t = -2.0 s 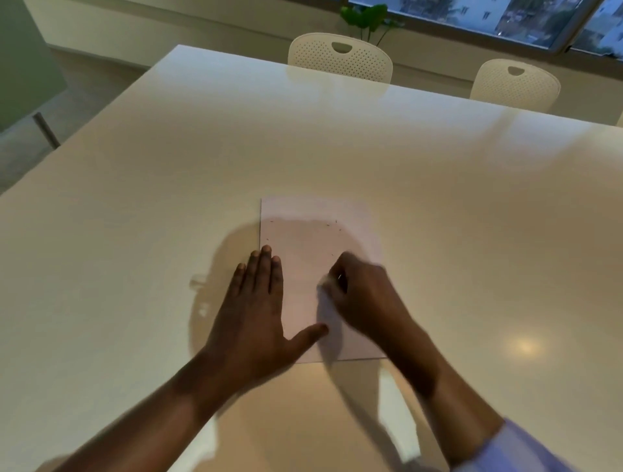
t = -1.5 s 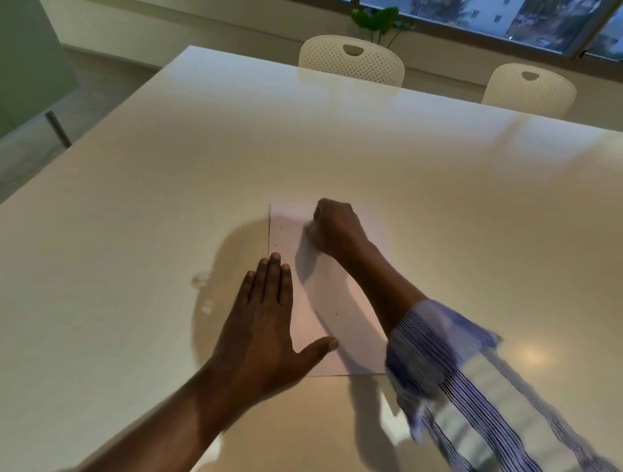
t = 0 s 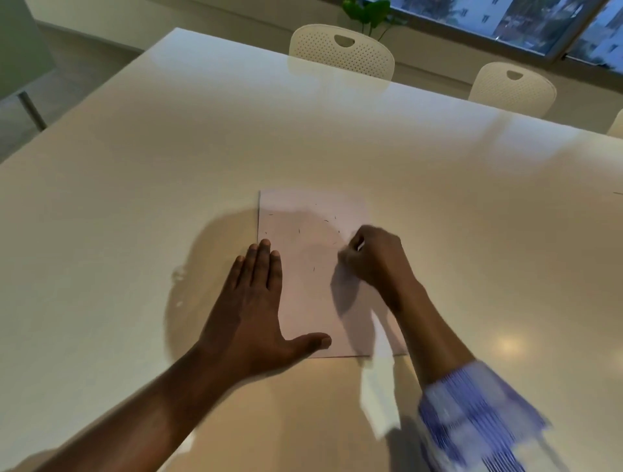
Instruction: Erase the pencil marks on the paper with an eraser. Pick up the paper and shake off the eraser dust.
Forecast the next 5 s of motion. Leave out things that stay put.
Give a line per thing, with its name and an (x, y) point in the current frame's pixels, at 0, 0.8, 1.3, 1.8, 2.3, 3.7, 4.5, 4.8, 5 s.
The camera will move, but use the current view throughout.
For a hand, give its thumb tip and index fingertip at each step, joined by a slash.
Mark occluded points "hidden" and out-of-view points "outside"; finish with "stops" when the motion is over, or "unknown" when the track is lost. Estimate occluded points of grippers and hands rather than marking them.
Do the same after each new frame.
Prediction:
small white eraser: (343, 255) (321, 221) (328, 244) (335, 237) (343, 238) (413, 262) stops
thin stack of white paper: (320, 272) (320, 272) (320, 272) (320, 272) (320, 272) (306, 271) (191, 224) (77, 134) (5, 90)
left hand: (326, 335)/(271, 247) (328, 335)/(271, 246) (332, 240)/(326, 236) (331, 212)/(316, 238) (321, 222)/(324, 239) (282, 200)/(266, 190) (132, 191)/(138, 174) (14, 104)/(11, 68) outside
right hand: (346, 250)/(351, 250) (317, 222)/(325, 222) (338, 239)/(321, 254) (343, 233)/(332, 245) (347, 241)/(349, 238) (343, 280)/(381, 279) (252, 198)/(274, 199) (182, 138)/(175, 116) (143, 138)/(140, 92)

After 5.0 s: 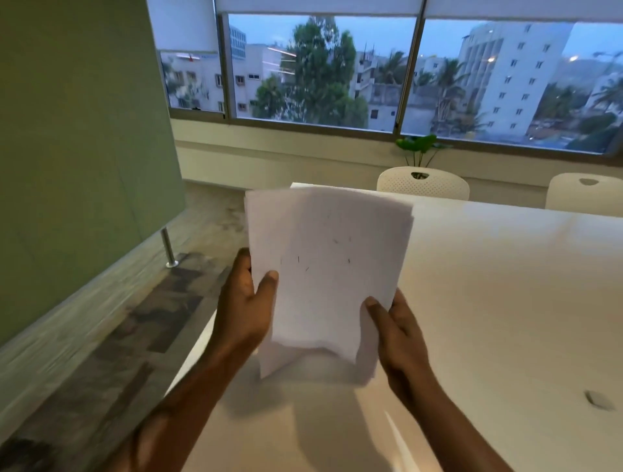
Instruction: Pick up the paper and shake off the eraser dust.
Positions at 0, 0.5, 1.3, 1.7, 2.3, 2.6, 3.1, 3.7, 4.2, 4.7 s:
thin stack of white paper: (325, 282) (318, 277) (317, 301) (317, 298) (316, 286) (311, 281) (323, 263) (321, 260) (326, 269) (320, 260)
left hand: (273, 269)/(270, 247) (264, 274)/(264, 255) (270, 279)/(272, 260) (267, 275)/(270, 257) (265, 271)/(271, 252) (258, 269)/(260, 250) (267, 276)/(271, 260) (268, 253)/(272, 228) (276, 264)/(287, 245) (267, 258)/(275, 243)
right hand: (373, 297)/(378, 268) (417, 219)/(426, 199) (366, 219)/(339, 213) (341, 195)/(318, 196) (332, 279)/(312, 290) (390, 253)/(407, 242) (375, 270)/(370, 256) (315, 335)/(303, 350) (323, 266)/(306, 266) (325, 290)/(309, 299)

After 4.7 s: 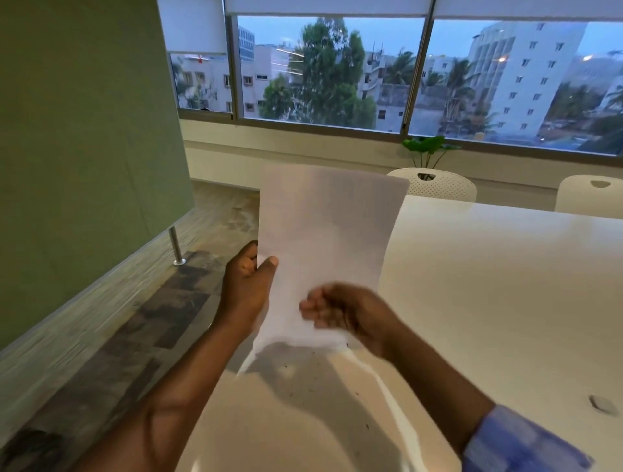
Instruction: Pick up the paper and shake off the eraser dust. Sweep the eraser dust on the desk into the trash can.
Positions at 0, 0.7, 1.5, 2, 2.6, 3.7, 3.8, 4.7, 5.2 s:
thin stack of white paper: (323, 261) (329, 236) (419, 282) (516, 389) (543, 402) (533, 400) stops
left hand: (273, 259)/(281, 244) (275, 249)/(280, 231) (367, 278)/(371, 263) (458, 360)/(443, 346) (478, 376)/(460, 365) (212, 395)/(211, 384) (212, 395)/(212, 385) (189, 373)/(200, 368) (181, 367)/(195, 357)
right hand: (329, 291)/(312, 299) (372, 256)/(371, 243) (471, 286)/(468, 280) (589, 382)/(580, 386) outside/(618, 401) (314, 395)/(371, 363) (292, 404)/(352, 367) (275, 453)/(348, 401) (268, 362)/(319, 330)

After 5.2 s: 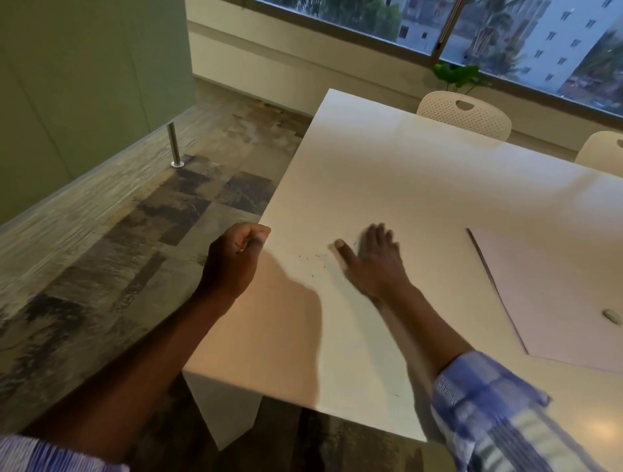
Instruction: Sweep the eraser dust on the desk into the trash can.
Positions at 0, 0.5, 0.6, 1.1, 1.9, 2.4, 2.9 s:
right hand: (337, 241)/(372, 226) (328, 302)/(374, 270) (330, 329)/(389, 299) (311, 244)/(350, 227) (260, 286)/(314, 248) (270, 277)/(312, 242) (299, 266)/(334, 242)

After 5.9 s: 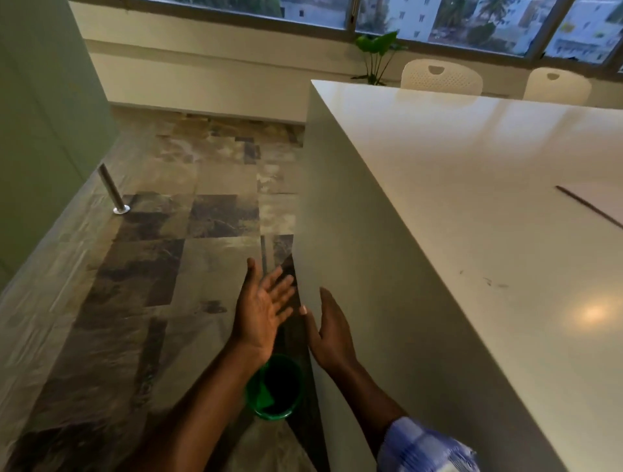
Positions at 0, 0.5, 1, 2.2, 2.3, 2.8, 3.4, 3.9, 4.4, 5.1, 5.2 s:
green plastic trash can: (274, 387) (274, 387) (276, 395) (261, 318) (263, 305) (309, 281) (391, 332) (390, 332) (390, 333) (373, 332) (370, 335)
left hand: (257, 263)/(282, 270) (261, 353)/(259, 353) (255, 377)/(260, 377) (219, 310)/(216, 307) (218, 303)/(214, 292) (230, 258)/(228, 226) (284, 266)/(291, 229) (286, 264)/(293, 228) (288, 264)/(292, 228) (283, 271)/(288, 236) (278, 277)/(285, 242)

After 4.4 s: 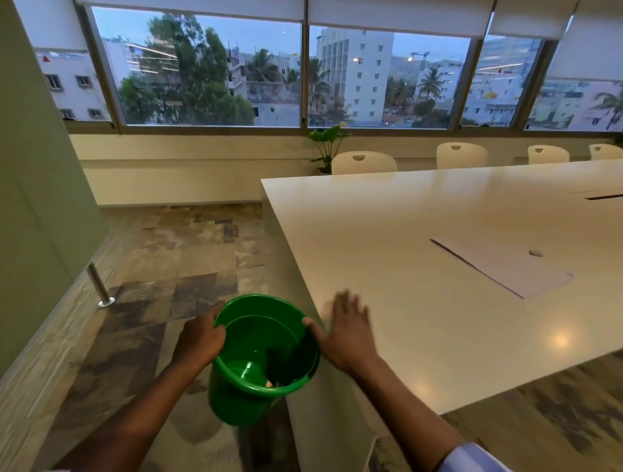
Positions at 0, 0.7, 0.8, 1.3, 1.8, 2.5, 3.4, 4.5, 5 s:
green plastic trash can: (261, 355) (258, 358) (258, 361) (229, 388) (227, 408) (251, 458) (254, 466) (223, 418) hidden
left hand: (218, 324)/(222, 299) (216, 330)/(221, 304) (212, 335)/(218, 309) (191, 381)/(192, 352) (193, 415)/(187, 389) (228, 468)/(221, 451) outside/(224, 460) (219, 352)/(203, 331) (263, 298)/(242, 273)
right hand: (307, 318)/(342, 291) (270, 341)/(285, 315) (269, 332)/(270, 336) (243, 356)/(258, 328) (255, 378)/(261, 373) (270, 440)/(275, 428) (269, 449)/(280, 434) (216, 342)/(230, 318) (251, 291)/(265, 261)

